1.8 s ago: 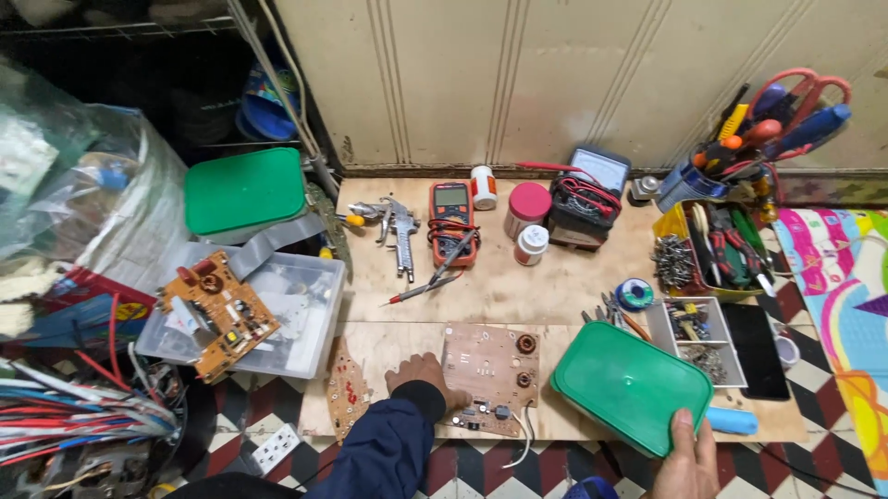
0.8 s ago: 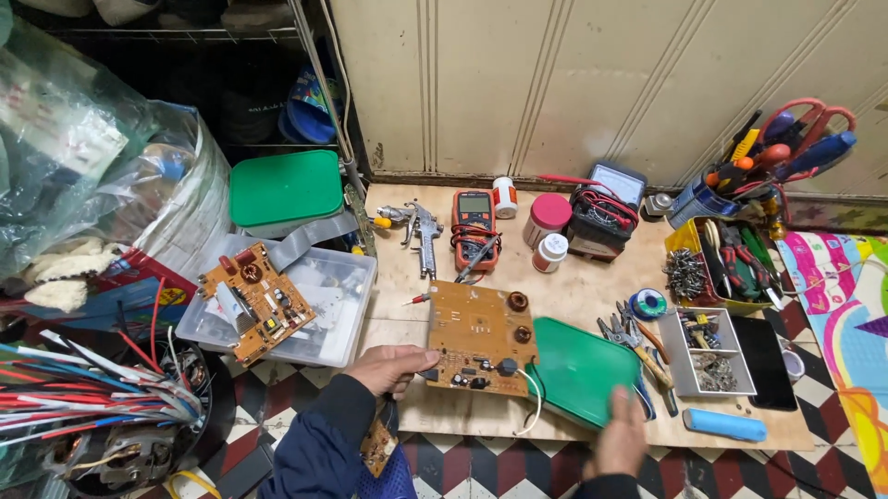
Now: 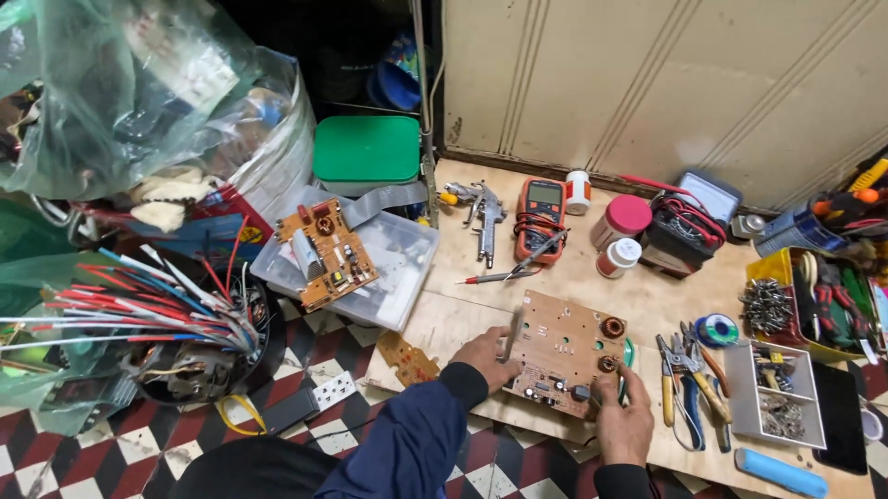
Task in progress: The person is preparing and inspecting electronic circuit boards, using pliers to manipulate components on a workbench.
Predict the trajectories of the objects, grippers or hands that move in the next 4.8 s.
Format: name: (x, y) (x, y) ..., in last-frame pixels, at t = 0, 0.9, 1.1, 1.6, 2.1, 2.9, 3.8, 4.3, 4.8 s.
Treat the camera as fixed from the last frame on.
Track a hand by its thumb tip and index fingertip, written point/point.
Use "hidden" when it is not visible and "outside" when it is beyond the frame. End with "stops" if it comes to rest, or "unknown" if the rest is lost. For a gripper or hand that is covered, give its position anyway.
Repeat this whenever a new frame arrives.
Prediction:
narrow circuit board with red LEDs: (408, 360) (417, 379) (427, 379) (420, 381) (486, 394) (483, 400) (408, 365) (431, 315) (447, 295)
left hand: (512, 370)/(508, 333) (448, 466)/(440, 452) (432, 423)/(421, 414) (436, 420)/(421, 408) (457, 432)/(455, 401) (473, 398)/(457, 375) (428, 377)/(442, 376) (438, 348)/(425, 337) (449, 321)/(429, 319)
right hand: (603, 388)/(619, 365) (453, 420)/(443, 420) (445, 403)/(435, 394) (584, 419)/(565, 418) (534, 386)/(528, 362) (522, 435)/(526, 392) (436, 390)/(439, 334) (505, 373)/(515, 333) (757, 363)/(748, 331)

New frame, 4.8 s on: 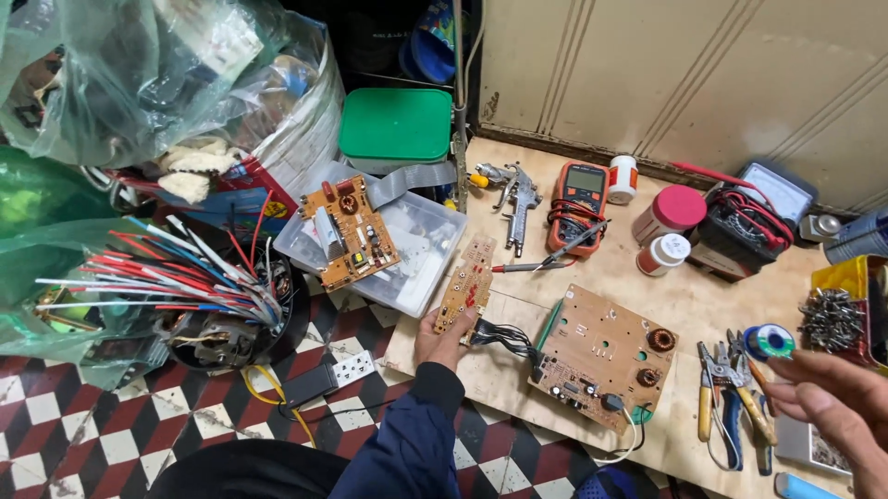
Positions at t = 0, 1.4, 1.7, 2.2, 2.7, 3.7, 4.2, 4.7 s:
narrow circuit board with red LEDs: (468, 287) (479, 285) (480, 285) (479, 285) (480, 286) (462, 328) stops
left hand: (467, 315)/(447, 310) (470, 312)/(467, 307) (470, 312)/(467, 309) (470, 311)/(467, 305) (469, 316)/(466, 311) (401, 331)/(418, 308) (354, 189)/(356, 164) (355, 148)/(351, 140)
right hand: (819, 395)/(811, 357) (716, 421)/(716, 390) (717, 422)/(716, 389) (716, 421)/(716, 389) (713, 425)/(714, 387) (703, 303)/(666, 319) (668, 193)/(655, 152) (530, 81)/(525, 84)

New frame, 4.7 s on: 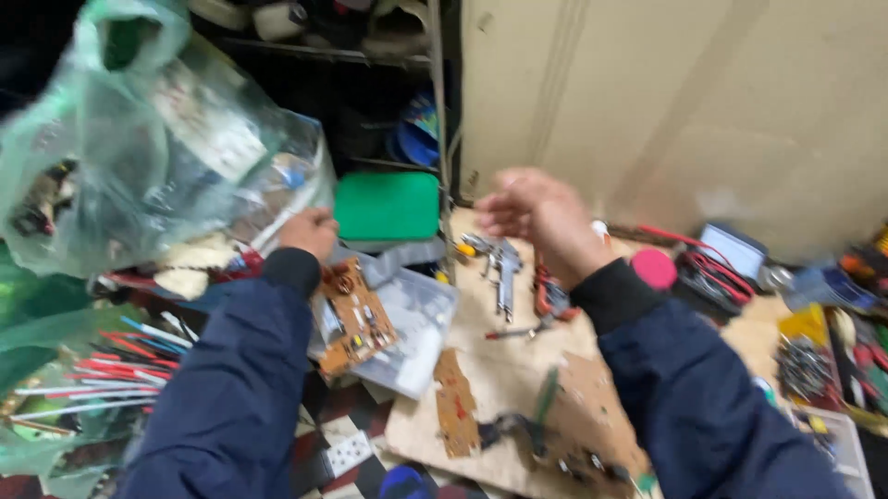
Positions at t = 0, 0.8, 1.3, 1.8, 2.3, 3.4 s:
plastic box with green lid: (386, 209) (372, 191) (365, 181) (353, 163) (497, 176) (647, 403)
left hand: (333, 224)/(328, 216) (334, 213)/(328, 216) (338, 211)/(330, 203) (336, 178)/(318, 164) (469, 193)/(426, 141) (606, 453)/(538, 358)
right hand: (507, 180)/(501, 179) (451, 212)/(448, 215) (399, 190)/(421, 191) (406, 186)/(429, 177) (560, 192)/(580, 159) (705, 422)/(687, 374)

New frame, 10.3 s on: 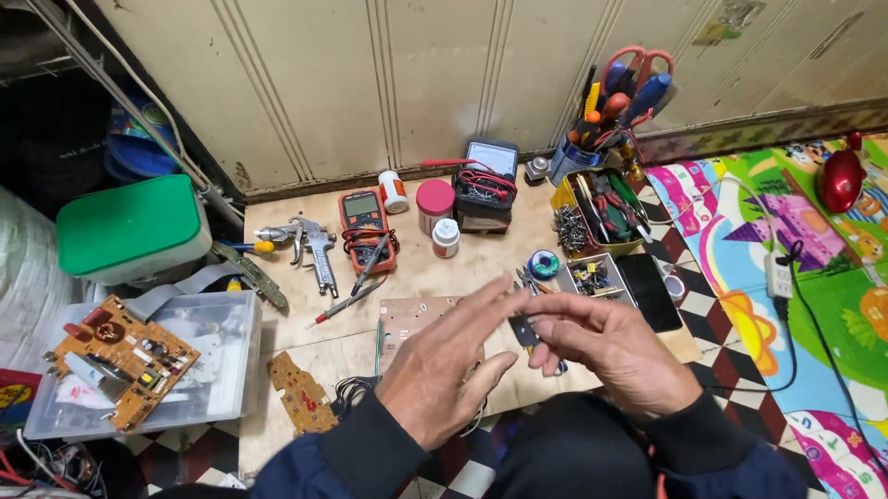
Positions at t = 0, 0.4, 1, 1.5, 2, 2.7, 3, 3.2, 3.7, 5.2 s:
small black electronic component: (523, 330) (454, 345) (416, 350) (398, 366) (410, 362) (439, 333) (437, 334) (422, 341) (398, 353) (406, 348)
light blue flashlight: hidden (607, 349) (607, 349) (607, 349) (623, 354) (712, 347) (669, 309) (597, 326) (460, 420) (484, 387)
left hand: (503, 364)/(517, 293) (441, 349)/(446, 338) (402, 349)/(422, 332) (395, 367)/(403, 353) (389, 354)/(406, 345) (433, 342)/(438, 321) (428, 346)/(437, 322) (412, 351)/(421, 327) (395, 364)/(391, 342) (403, 364)/(398, 345)
right hand: (547, 327)/(522, 314) (490, 340)/(469, 344) (434, 370)/(427, 354) (520, 386)/(510, 376) (649, 352)/(642, 365) (728, 343)/(706, 322) (681, 284)/(643, 270) (600, 285)/(554, 304) (459, 384)/(445, 434) (481, 398)/(488, 381)

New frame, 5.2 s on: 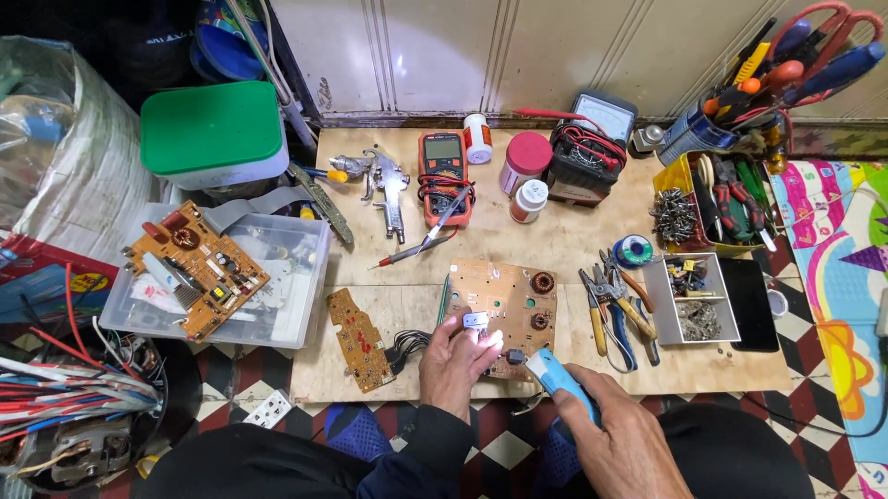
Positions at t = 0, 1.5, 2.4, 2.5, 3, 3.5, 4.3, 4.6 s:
left hand: (471, 338)/(465, 314) (470, 338)/(471, 323) (471, 337)/(474, 323) (471, 338)/(473, 323) (469, 337)/(474, 324) (467, 336)/(474, 322) (454, 330)/(472, 321) (456, 329)/(475, 325)
right hand: (564, 400)/(567, 379) (543, 407)/(567, 411) (544, 404)/(566, 409) (545, 405)/(566, 408) (545, 403)/(569, 405) (548, 401)/(570, 403) (547, 406)/(567, 403) (554, 412)/(573, 394)

